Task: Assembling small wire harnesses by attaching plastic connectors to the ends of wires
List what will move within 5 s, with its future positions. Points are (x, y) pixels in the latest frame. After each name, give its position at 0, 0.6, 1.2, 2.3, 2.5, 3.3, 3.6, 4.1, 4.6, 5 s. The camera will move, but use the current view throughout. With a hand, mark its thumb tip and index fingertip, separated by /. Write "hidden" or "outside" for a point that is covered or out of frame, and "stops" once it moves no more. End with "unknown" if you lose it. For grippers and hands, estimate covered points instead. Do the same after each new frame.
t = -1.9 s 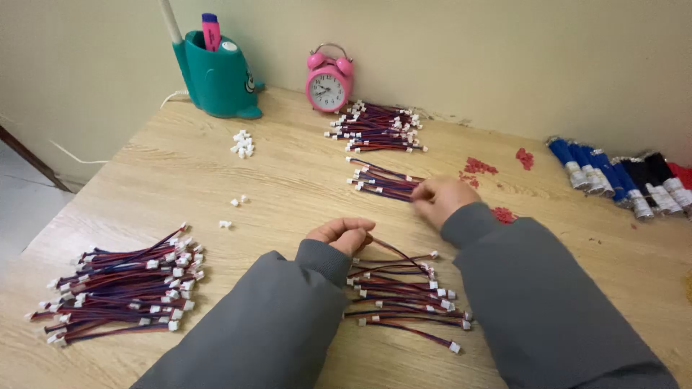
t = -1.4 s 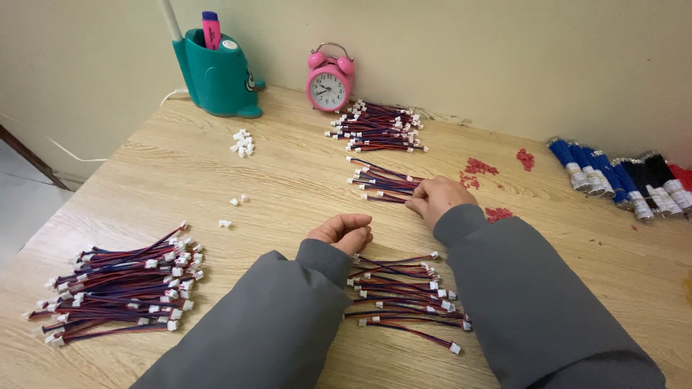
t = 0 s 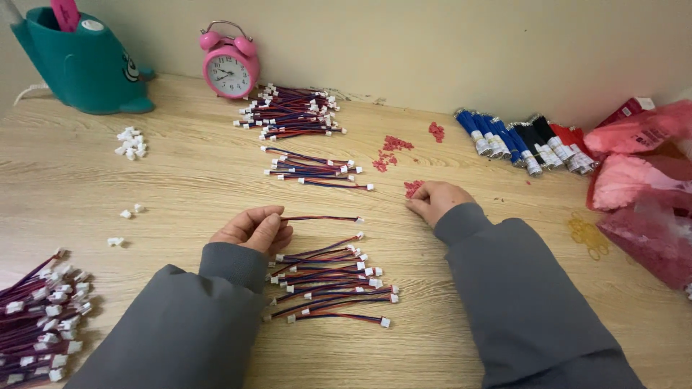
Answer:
red and blue wire with white connectors: (321, 218) (321, 212) (317, 202) (319, 203) (318, 203) (292, 215) (292, 215) (299, 216) (291, 225) (308, 225)
left hand: (275, 217)/(280, 210) (272, 214)/(277, 209) (275, 216)/(279, 210) (277, 217)/(280, 211) (281, 220)/(279, 211) (284, 216)/(283, 204) (284, 217)/(280, 204) (287, 220)/(282, 204) (283, 221)/(276, 203) (293, 224)/(286, 204)
right hand: (410, 205)/(414, 204) (412, 199)/(415, 200) (412, 202)/(414, 203) (394, 200)/(399, 201) (394, 188)/(399, 189) (293, 214)/(293, 206) (291, 211)/(277, 208) (292, 220)/(292, 210) (285, 224)/(280, 227) (299, 226)/(293, 223)

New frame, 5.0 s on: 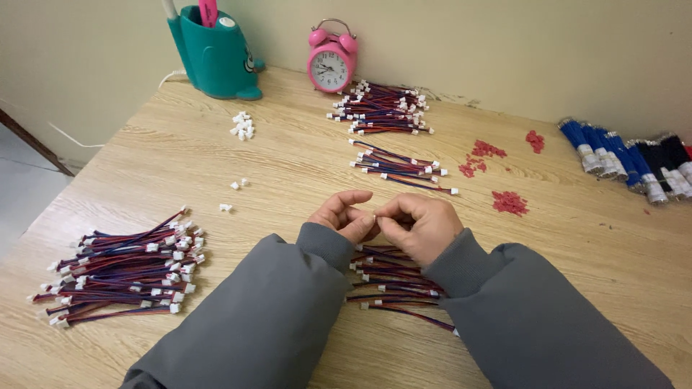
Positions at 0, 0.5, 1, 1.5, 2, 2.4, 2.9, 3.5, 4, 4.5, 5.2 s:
red and blue wire with white connectors: (389, 220) (399, 238) (396, 245) hidden hidden hidden hidden hidden hidden hidden hidden
red and blue wire with white connectors: (418, 185) (411, 184) (413, 191) (399, 209) (399, 210) (400, 213) (402, 212) (379, 213) (376, 209) (376, 209) (379, 216)
left hand: (375, 217)/(370, 197) (360, 218)/(367, 201) (364, 210)/(361, 193) (360, 211)/(361, 203) (363, 214)/(365, 205) (363, 213)/(367, 205) (370, 213)/(369, 202) (367, 209)/(368, 202) (369, 208)/(364, 195) (368, 210)/(362, 196) (369, 214)/(361, 194)
right hand: (382, 220)/(377, 216) (432, 187)/(435, 179) (429, 194)/(436, 192) (501, 186)/(501, 182) (452, 192)/(451, 187) (448, 192)/(456, 194) (437, 179)/(439, 173) (383, 208)/(380, 199) (376, 206)/(375, 201) (372, 209)/(377, 202) (381, 216)/(379, 209)

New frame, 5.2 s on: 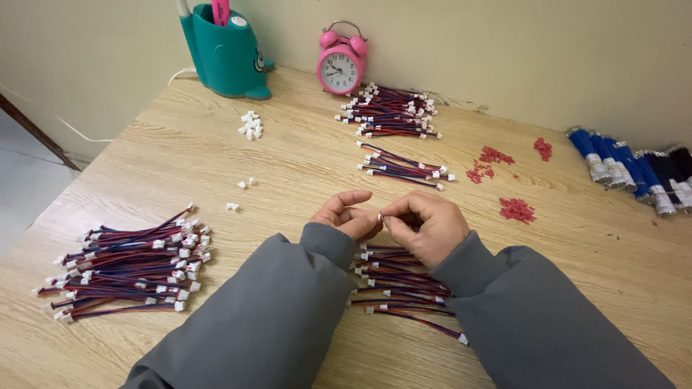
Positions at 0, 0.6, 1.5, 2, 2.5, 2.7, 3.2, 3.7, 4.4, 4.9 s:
red and blue wire with white connectors: (385, 219) (408, 238) (401, 249) hidden hidden hidden hidden hidden hidden hidden
red and blue wire with white connectors: (404, 179) (398, 175) (401, 210) (404, 218) (402, 215) (403, 215) (403, 213) (389, 212) (390, 197) (390, 198)
left hand: (376, 217)/(368, 197) (373, 217)/(378, 205) (364, 206)/(364, 203) (368, 208)/(370, 205) (368, 208)/(370, 205) (369, 209)/(370, 205) (374, 213)/(371, 204) (371, 208)/(371, 204) (353, 196)/(352, 192) (354, 197)/(350, 191)
right hand: (388, 220)/(386, 213) (416, 178)/(419, 172) (467, 178)/(468, 177) (490, 197)/(479, 187) (488, 202)/(486, 199) (477, 205)/(480, 205) (456, 190)/(463, 182) (401, 202)/(396, 198) (399, 246)/(398, 240) (408, 248)/(409, 243)

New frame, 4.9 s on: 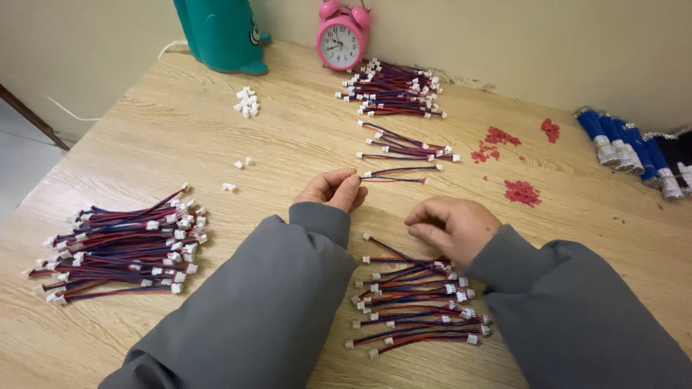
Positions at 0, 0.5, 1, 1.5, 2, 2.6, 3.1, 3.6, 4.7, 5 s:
red and blue wire with white connectors: (393, 179) (394, 181) (396, 184) (396, 183) (398, 183) (403, 210) (400, 214) (389, 202) (419, 234) (421, 236)
left hand: (355, 178)/(351, 173) (357, 178)/(353, 173) (358, 179)/(355, 175) (358, 181)/(356, 176) (361, 180)/(357, 175) (377, 186)/(375, 179) (384, 200)/(383, 195) (375, 190)/(374, 190) (383, 201)/(382, 196) (384, 202)/(385, 198)
right hand: (411, 231)/(411, 226) (397, 264)/(399, 260) (392, 268)/(401, 262) (389, 258)/(396, 259) (402, 227)/(405, 217) (398, 185)/(398, 175) (396, 192)/(394, 179) (385, 189)/(381, 182) (390, 196)/(386, 187) (393, 195)/(389, 183)

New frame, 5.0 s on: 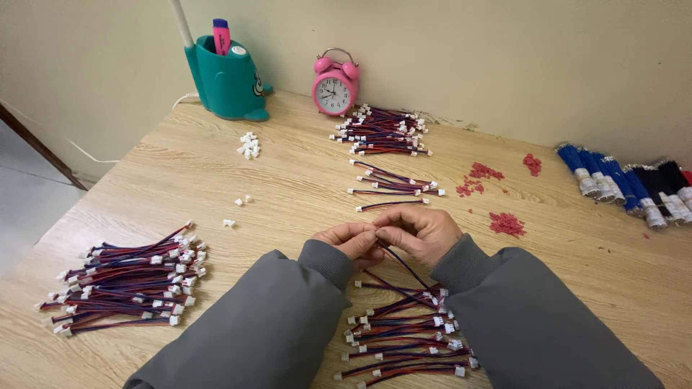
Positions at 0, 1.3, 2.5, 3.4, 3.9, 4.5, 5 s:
red and blue wire with white connectors: (408, 267) (390, 234) (376, 233) (385, 280) (385, 280) hidden hidden
red and blue wire with white connectors: (393, 203) (393, 203) (393, 203) (384, 205) (377, 217) (403, 240) (398, 230)
left hand: (373, 235)/(374, 231) (362, 225)/(359, 215) (365, 224)/(365, 232) (365, 240)/(366, 228) (354, 218)/(348, 211) (372, 238)/(372, 232) (363, 232)/(365, 226)
right hand: (378, 228)/(375, 216) (368, 232)/(365, 226) (376, 230)/(366, 219) (395, 204)/(398, 195) (396, 215)/(402, 213) (471, 206)/(475, 203) (468, 196)/(474, 199)

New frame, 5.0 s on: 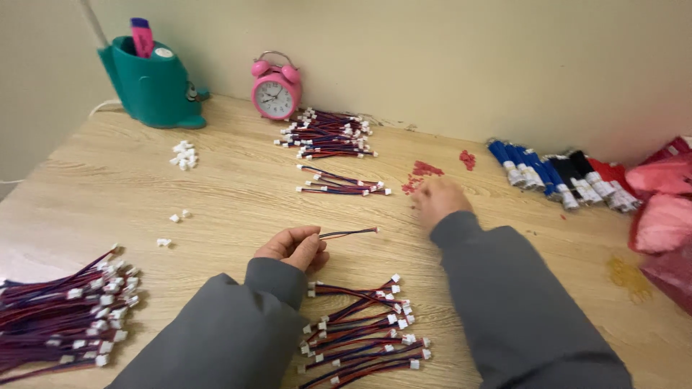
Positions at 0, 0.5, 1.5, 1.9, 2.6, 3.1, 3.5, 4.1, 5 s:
red and blue wire with white connectors: (348, 232) (348, 231) (326, 233) (324, 229) (347, 230) (342, 236) (338, 239) (352, 237) (349, 262)
red and blue wire with white connectors: hidden hidden hidden hidden (331, 195) (331, 195) (331, 195) (330, 195) (354, 205)
left hand: (314, 237)/(316, 232) (316, 237)/(316, 229) (315, 231)/(313, 223) (311, 228)/(312, 222) (319, 234)/(313, 218) (319, 236)/(312, 218) (325, 239)/(321, 221) (310, 236)/(313, 222) (317, 246)/(324, 231)
right hand: (413, 193)/(419, 195) (411, 206)/(417, 203) (336, 228)/(331, 215) (327, 238)/(325, 222) (323, 240)/(326, 229) (328, 239)/(326, 235) (331, 245)/(327, 238) (346, 202)/(350, 197) (388, 216)/(375, 208)

